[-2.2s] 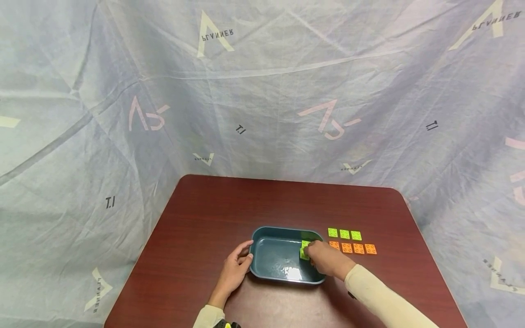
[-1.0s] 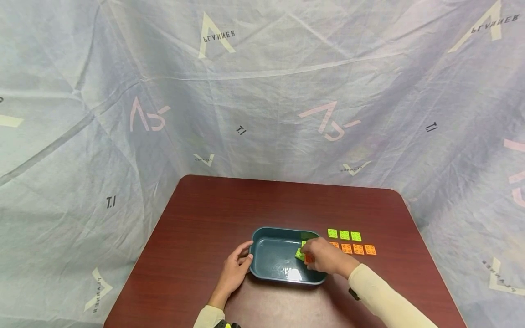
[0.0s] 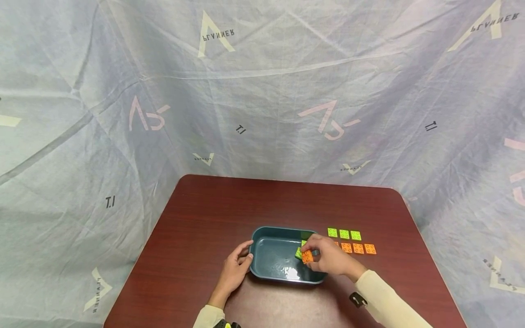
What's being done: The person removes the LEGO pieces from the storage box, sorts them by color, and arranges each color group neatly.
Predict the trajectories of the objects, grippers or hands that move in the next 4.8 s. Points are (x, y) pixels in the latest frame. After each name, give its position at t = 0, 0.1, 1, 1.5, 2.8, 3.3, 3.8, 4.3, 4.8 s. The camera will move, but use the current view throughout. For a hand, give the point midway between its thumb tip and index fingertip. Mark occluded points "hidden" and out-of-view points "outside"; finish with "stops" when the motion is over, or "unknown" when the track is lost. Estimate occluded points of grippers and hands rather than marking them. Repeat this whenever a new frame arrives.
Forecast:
orange square LEGO piece: (308, 257) (309, 256) (327, 246) (351, 242) (386, 250) stops
right hand: (305, 260) (306, 259) (327, 248) (352, 243) (388, 251) (386, 252) (386, 252) (384, 247) (363, 246)

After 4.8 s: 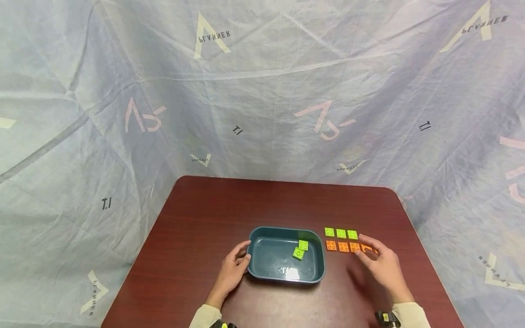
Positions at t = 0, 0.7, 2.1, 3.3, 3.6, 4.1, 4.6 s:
lime green square LEGO piece: (299, 253) (299, 253) (298, 254) (295, 252) (295, 252) (293, 250) (297, 242)
right hand: (359, 245) (321, 251) (293, 252) (291, 253) (290, 252) (291, 250) (298, 244)

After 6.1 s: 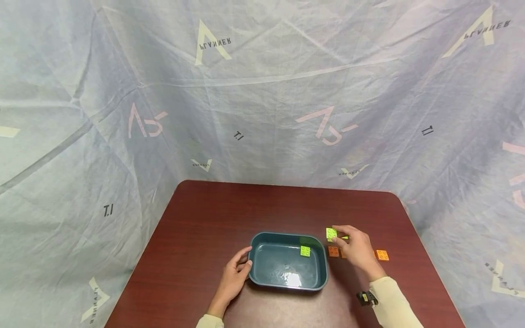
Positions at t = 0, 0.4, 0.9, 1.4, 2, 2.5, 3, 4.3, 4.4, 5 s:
lime green square LEGO piece: (331, 233) (347, 233) (359, 234) (368, 237) (369, 241) stops
right hand: (334, 234) (349, 233) (362, 235) (371, 238) (372, 242) (371, 242) (367, 236) (319, 245) (314, 247) (300, 248)

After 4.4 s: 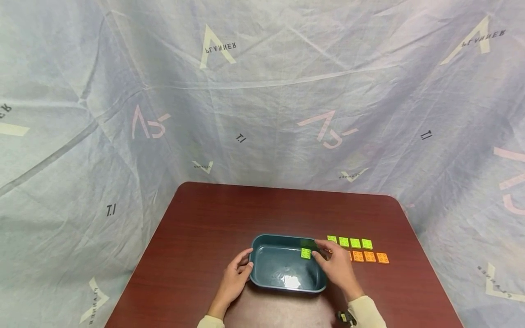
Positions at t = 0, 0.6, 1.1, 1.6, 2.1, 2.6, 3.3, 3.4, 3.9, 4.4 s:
lime green square LEGO piece: (306, 253) (306, 253) (304, 252) (295, 254) (293, 256) (294, 249) (304, 245) (306, 245) (318, 246) (333, 242)
right hand: (314, 249) (301, 250) (299, 250) (295, 253) (292, 257) (294, 251) (305, 246) (307, 246) (318, 247) (335, 244)

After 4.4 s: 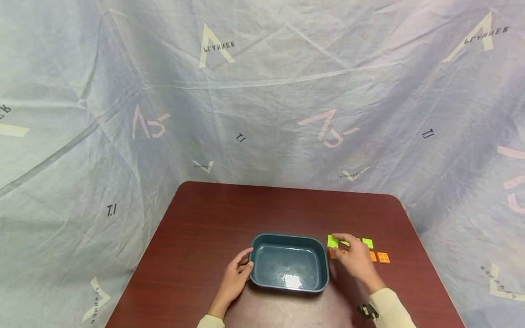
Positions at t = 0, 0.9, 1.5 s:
lime green square LEGO piece: (333, 241) (363, 239) (376, 243)
right hand: (335, 244) (364, 240) (379, 245)

